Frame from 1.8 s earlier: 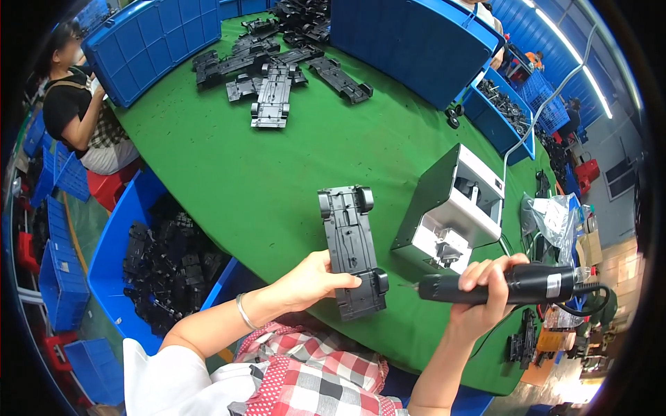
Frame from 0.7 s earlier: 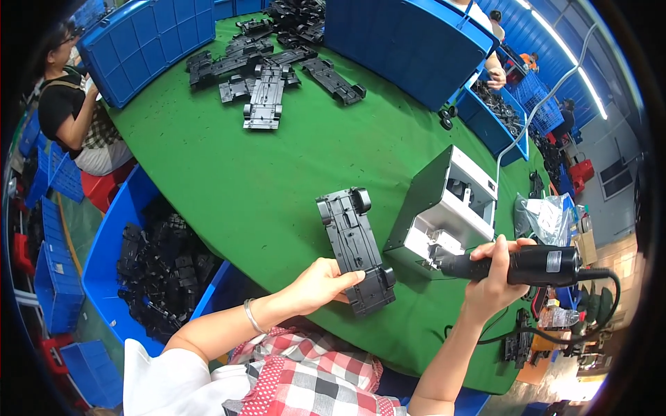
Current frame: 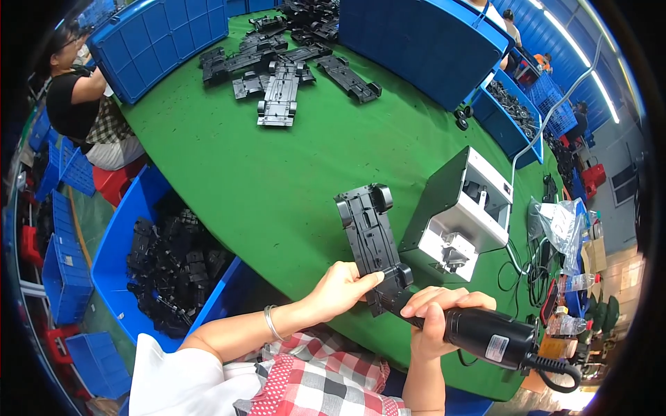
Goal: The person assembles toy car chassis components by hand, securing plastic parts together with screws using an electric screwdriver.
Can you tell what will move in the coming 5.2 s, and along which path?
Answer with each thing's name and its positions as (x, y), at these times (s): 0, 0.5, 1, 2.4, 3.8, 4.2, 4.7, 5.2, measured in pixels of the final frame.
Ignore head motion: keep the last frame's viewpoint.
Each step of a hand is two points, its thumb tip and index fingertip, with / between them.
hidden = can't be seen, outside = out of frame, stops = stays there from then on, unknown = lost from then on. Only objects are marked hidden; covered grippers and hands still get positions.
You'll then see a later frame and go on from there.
black electric screwdriver: (468, 329) (468, 315) hidden (518, 281) (501, 290) (490, 304) (525, 277) (491, 310)
black toy car chassis: (373, 248) (432, 352) hidden hidden hidden hidden hidden hidden
black toy car chassis: (279, 95) (279, 95) (285, 84) (355, 292) (356, 317) (357, 325) (348, 304) (358, 255)
left hand: (385, 275)/(380, 293) (404, 350)/(394, 339) (300, 90)/(276, 59) (380, 262)/(387, 253) (394, 289)/(400, 287) (395, 296)/(404, 295) (335, 344)/(365, 322) (366, 295)/(373, 278)
right hand: (432, 306)/(466, 297) (453, 322)/(471, 298) (510, 403)/(514, 402) (512, 263)/(530, 246) (486, 271)/(509, 253) (445, 280)/(479, 274) (508, 250)/(534, 243) (471, 293)/(503, 274)

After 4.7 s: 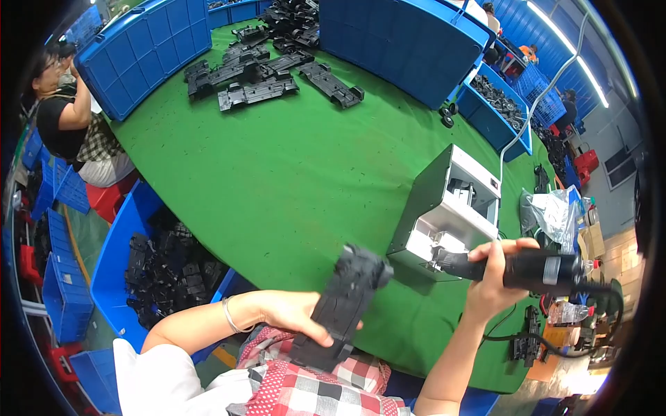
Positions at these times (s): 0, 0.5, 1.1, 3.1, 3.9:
black electric screwdriver: (515, 269) (480, 305) (512, 304) hidden (555, 354)
black toy car chassis: (341, 307) (347, 258) (346, 268) hidden hidden
black toy car chassis: (332, 84) (332, 84) (332, 84) (330, 80) (287, 113)
left hand: (330, 346)/(359, 323) (358, 296)/(364, 279) (359, 307)/(366, 289) (339, 107)/(347, 92) (239, 99)/(251, 91)
right hand: (496, 244)/(522, 236) (459, 288)/(490, 269) (516, 294)/(534, 271) unknown

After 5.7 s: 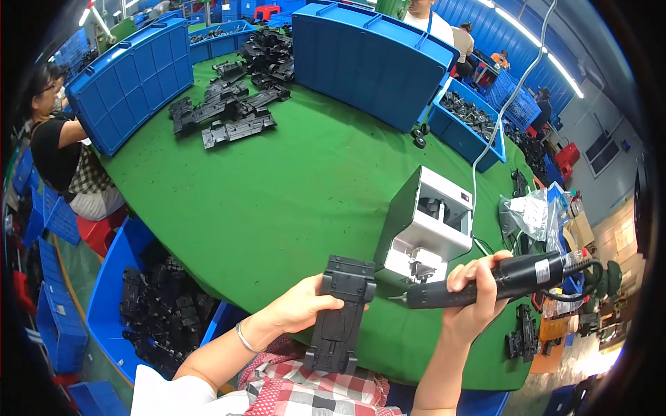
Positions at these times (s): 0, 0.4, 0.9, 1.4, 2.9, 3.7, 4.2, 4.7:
black electric screwdriver: (494, 282) (469, 300) (506, 299) (479, 290) (475, 303) (467, 317) (494, 268) (462, 314)
black toy car chassis: (339, 314) (345, 320) (351, 332) (347, 325) (325, 273) (344, 279) (325, 268) (337, 268)
left hand: (345, 303)/(359, 283) (353, 308)/(366, 289) (366, 310)/(374, 304) (362, 302)/(368, 297) (351, 306)/(354, 290) (365, 317)/(370, 299) (354, 298)/(359, 290) (368, 300)/(369, 286)
right hand: (481, 267)/(497, 251) (440, 283)/(475, 268) (500, 281)/(520, 265) (461, 278)/(487, 258) (461, 289)/(485, 269) (427, 313)/(458, 292) (471, 257)/(492, 247) (431, 301)/(457, 288)

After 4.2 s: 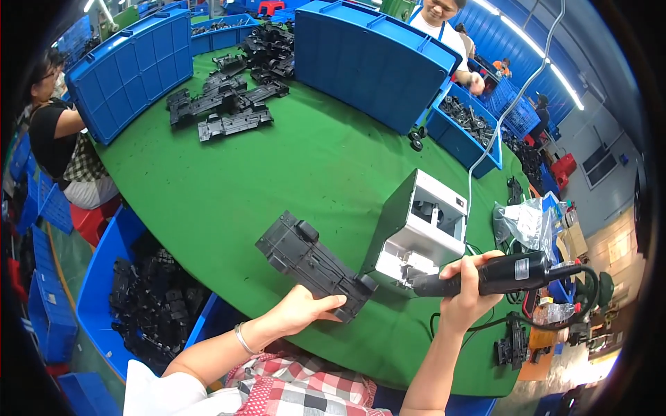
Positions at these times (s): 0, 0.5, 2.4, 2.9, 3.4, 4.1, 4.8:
black electric screwdriver: (489, 276) (455, 321) hidden (539, 323) (504, 304) (472, 304) (492, 299)
black toy car chassis: (209, 103) (209, 103) (212, 87) (199, 165) (304, 353) (334, 334) (335, 344)
left hand: (345, 298)/(350, 290) (359, 301)/(360, 287) (225, 106)/(222, 95) (235, 188)/(243, 177) (311, 317)/(337, 307) (357, 296)/(361, 294) (359, 311)/(364, 308)
right hand: (467, 263)/(488, 254) (423, 307)/(450, 295) (509, 359)/(511, 357) (511, 338)/(516, 324) (486, 279)/(515, 270) (453, 285)/(482, 270) (474, 277)/(500, 268)

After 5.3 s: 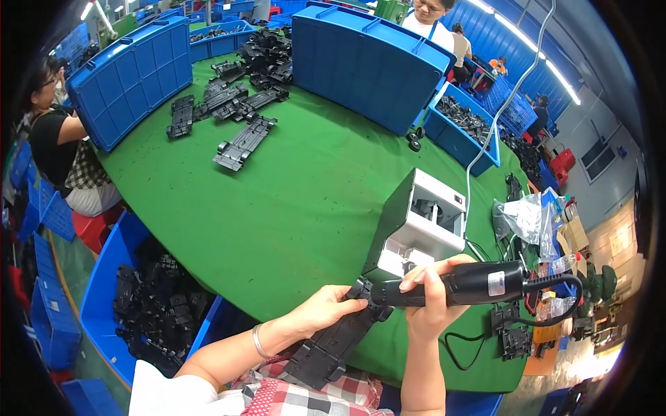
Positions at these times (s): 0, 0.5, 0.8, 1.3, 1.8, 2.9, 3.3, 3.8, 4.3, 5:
black electric screwdriver: (456, 285) (441, 346) (503, 305) (484, 283) (466, 312) (453, 324) (437, 338) (438, 331) (472, 321) (520, 301)
black toy car chassis: (338, 335) (337, 356) (327, 342) (325, 278) (340, 271) (325, 266) (332, 274) (407, 368) hidden hidden
black toy car chassis: (246, 142) (246, 142) (246, 142) (246, 142) (246, 142) (246, 142) (246, 142) (246, 142) (258, 142) (281, 261)
left hand: (367, 304)/(374, 302) (364, 332)/(369, 328) (317, 374)/(335, 365) (341, 312)/(348, 288) (361, 300)/(363, 289) (350, 291)/(355, 287) (354, 298)/(352, 304) (385, 366)/(379, 356) (266, 132)/(265, 130) (281, 232)/(310, 223)
right hand: (432, 273)/(459, 256) (389, 346)/(416, 323) (483, 289)/(511, 277) (466, 268)/(487, 257) (438, 294)/(465, 281) (437, 310)/(463, 293) (400, 319)/(432, 307) (433, 345)/(443, 325) unknown

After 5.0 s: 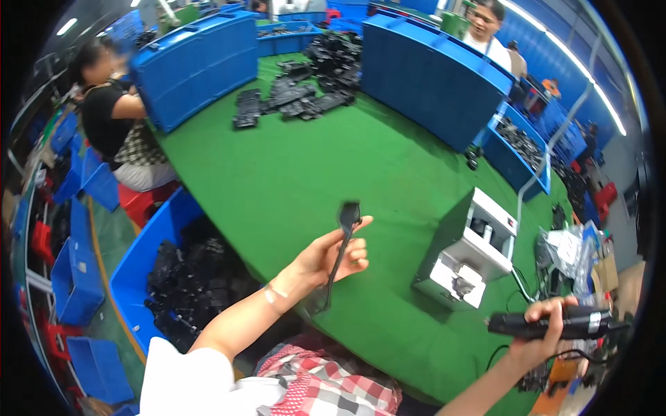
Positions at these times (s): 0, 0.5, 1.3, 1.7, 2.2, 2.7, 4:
black electric screwdriver: (549, 323) (524, 276) (497, 322) (534, 308) (500, 316) (495, 321) (489, 334)
black toy car chassis: (337, 258) (366, 324) (377, 338) (375, 343) (373, 340) (373, 338) (371, 286)
left hand: (341, 230)/(368, 225) (388, 296)/(396, 293) (413, 309)/(414, 308) (409, 316)/(411, 318) (410, 313)/(413, 315) (411, 310)/(416, 311) (384, 312)/(390, 292)
right hand: (556, 308)/(568, 292) (508, 264)/(523, 258) (467, 304)/(495, 299) (523, 283)/(542, 277) (484, 299)/(510, 286) (473, 299)/(504, 290) (472, 319)/(503, 304)

